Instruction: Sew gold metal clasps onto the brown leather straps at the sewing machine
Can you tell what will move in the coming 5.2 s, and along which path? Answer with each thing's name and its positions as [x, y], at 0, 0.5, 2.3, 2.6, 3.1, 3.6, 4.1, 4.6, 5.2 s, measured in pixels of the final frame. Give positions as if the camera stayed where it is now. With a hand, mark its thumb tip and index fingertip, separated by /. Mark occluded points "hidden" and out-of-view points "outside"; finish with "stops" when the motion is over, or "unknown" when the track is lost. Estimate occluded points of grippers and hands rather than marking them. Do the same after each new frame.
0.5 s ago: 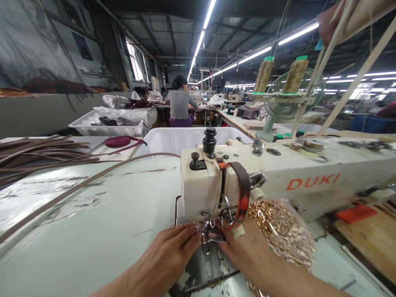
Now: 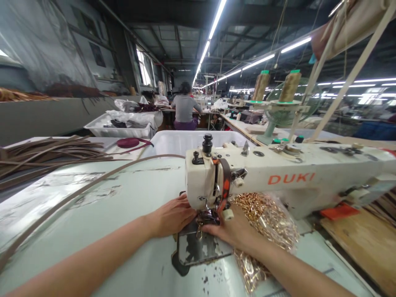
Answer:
brown leather strap with gold clasp: [99, 181] [73, 193] [101, 166] [98, 166] [102, 166] [107, 168] [118, 196] [135, 202] [135, 202]
left hand: [197, 215]/[199, 218] [196, 207]/[204, 208] [193, 220]/[198, 216] [194, 219]/[197, 215] [194, 218]/[196, 216] [194, 217]/[195, 214] [212, 269]/[209, 289] [191, 222]/[193, 227] [190, 226]/[192, 221]

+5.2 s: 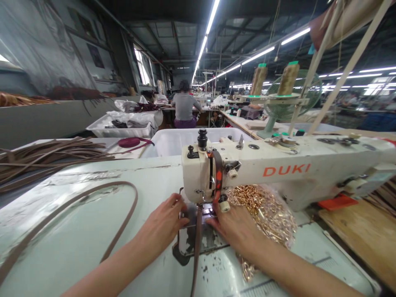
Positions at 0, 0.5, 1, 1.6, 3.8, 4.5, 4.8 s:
brown leather strap with gold clasp: [136, 198] [132, 199] [131, 210] [127, 242] hidden hidden [205, 228]
left hand: [189, 220]/[191, 215] [206, 253]/[212, 228] [212, 278]/[208, 228] [211, 284]/[207, 226] unknown
right hand: [211, 217]/[213, 209] [209, 212]/[210, 204] [229, 211]/[225, 215] [231, 215]/[224, 220] [229, 218]/[222, 221] [218, 225]/[224, 219] [216, 228]/[224, 220]

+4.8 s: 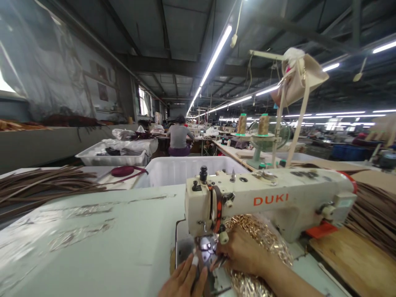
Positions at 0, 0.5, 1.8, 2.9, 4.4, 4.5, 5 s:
brown leather strap with gold clasp: [204, 269] [209, 294] [207, 295] outside [200, 254] [197, 245] [191, 240]
small metal thread snips: [220, 262] [221, 261] [223, 265] [223, 265] [221, 266] [222, 266] [221, 270]
left hand: [195, 285]/[206, 271] outside/[208, 269] outside/[210, 271] outside/[209, 270] [199, 252]/[204, 258] [198, 248]/[202, 254] [196, 245]/[202, 240]
right hand: [216, 266]/[223, 256] [217, 266]/[223, 257] [224, 262]/[225, 259] [219, 267]/[225, 258] [216, 270]/[223, 260] [217, 269]/[225, 261] [216, 272]/[224, 263]

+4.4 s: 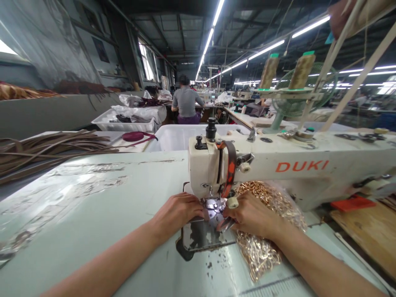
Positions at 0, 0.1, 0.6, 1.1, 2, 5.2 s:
brown leather strap with gold clasp: [205, 214] [203, 205] [197, 201] [176, 170] [167, 171] hidden
left hand: [204, 211]/[209, 217] [203, 208]/[207, 213] [202, 205]/[208, 201] [197, 209]/[203, 207] [180, 211]/[203, 206] unknown
right hand: [221, 228]/[229, 220] [222, 227]/[230, 221] [220, 229]/[229, 222] [219, 233]/[229, 223] [218, 237]/[227, 224] unknown

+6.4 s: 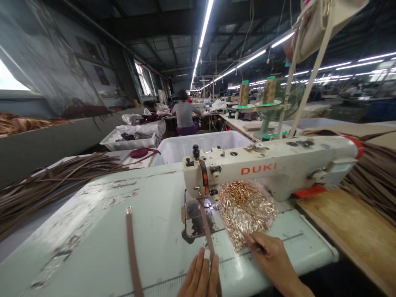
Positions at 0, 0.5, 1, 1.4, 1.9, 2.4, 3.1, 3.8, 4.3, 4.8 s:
brown leather strap with gold clasp: [207, 231] [207, 230] [207, 231] [207, 229] [207, 229] [207, 230] [207, 231] [208, 235] [206, 227] [203, 215]
left hand: [206, 277]/[216, 260] [209, 277]/[217, 260] [210, 278]/[217, 260] [210, 281]/[217, 260] [210, 283]/[217, 261] [207, 282]/[217, 261] outside/[217, 261] [215, 286]/[217, 259] [207, 249]/[214, 252] [204, 221]/[203, 227]
right hand: [246, 238]/[255, 253] [245, 240]/[251, 252] [245, 240]/[252, 252] [246, 240]/[250, 252] [246, 240]/[250, 251] [247, 240]/[249, 249] [247, 241]/[248, 249] [248, 240]/[250, 251] [247, 240]/[248, 249] [248, 242]/[248, 248]

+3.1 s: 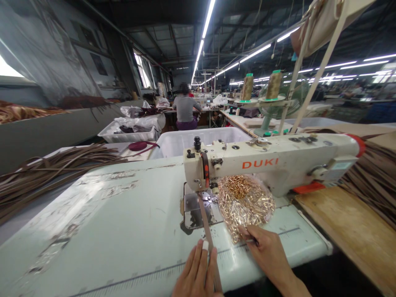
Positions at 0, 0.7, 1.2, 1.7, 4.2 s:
brown leather strap with gold clasp: [205, 223] [206, 227] [205, 219] [202, 208] hidden
left hand: [224, 292]/[215, 252] [212, 275]/[215, 250] [205, 240]/[212, 243] [203, 213]/[202, 219] unknown
right hand: [245, 234]/[246, 242] [245, 233]/[247, 243] [244, 233]/[245, 241] [246, 234]/[245, 240] outside

